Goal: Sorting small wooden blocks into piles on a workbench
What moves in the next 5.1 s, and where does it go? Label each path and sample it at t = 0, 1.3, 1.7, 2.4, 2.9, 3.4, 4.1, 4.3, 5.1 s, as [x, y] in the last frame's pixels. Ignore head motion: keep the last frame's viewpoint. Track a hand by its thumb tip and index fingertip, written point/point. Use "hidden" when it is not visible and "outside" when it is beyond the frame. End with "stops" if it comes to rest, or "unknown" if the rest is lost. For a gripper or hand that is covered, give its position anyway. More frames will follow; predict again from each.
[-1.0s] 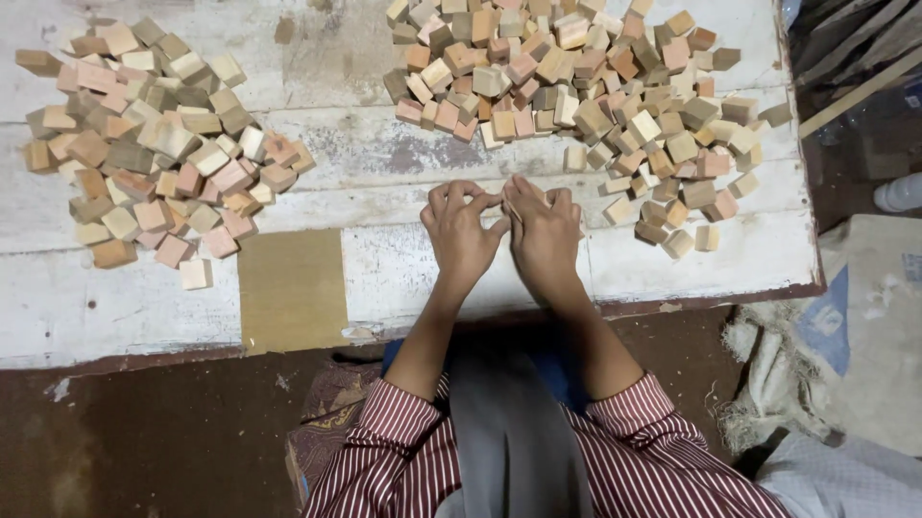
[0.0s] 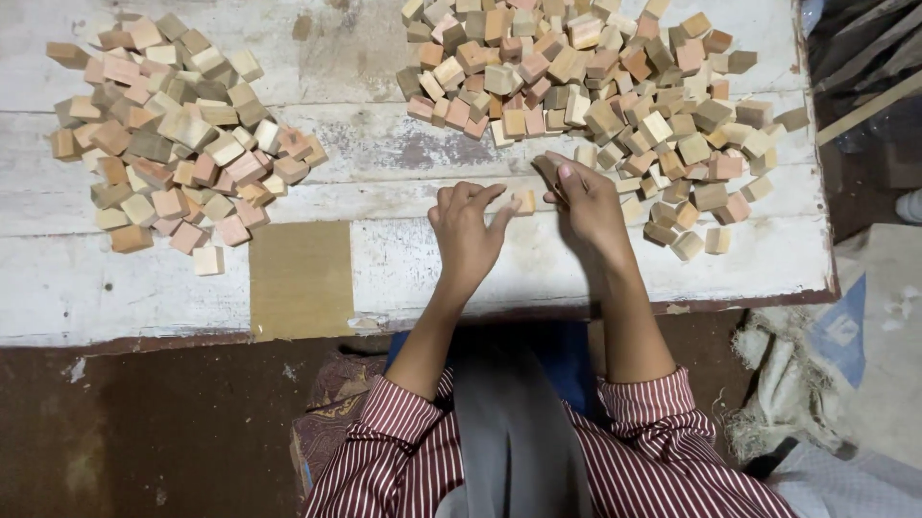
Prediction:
folded piece of sandpaper: [547, 171] [520, 212] [520, 205] [518, 205] [517, 214] [516, 200] [517, 211] stops
right hand: [563, 165]/[551, 150] [516, 227]/[516, 204] [515, 213]/[514, 190] [514, 215]/[511, 195] [516, 228]/[515, 209] [506, 197]/[510, 180] [514, 214]/[515, 193] stops

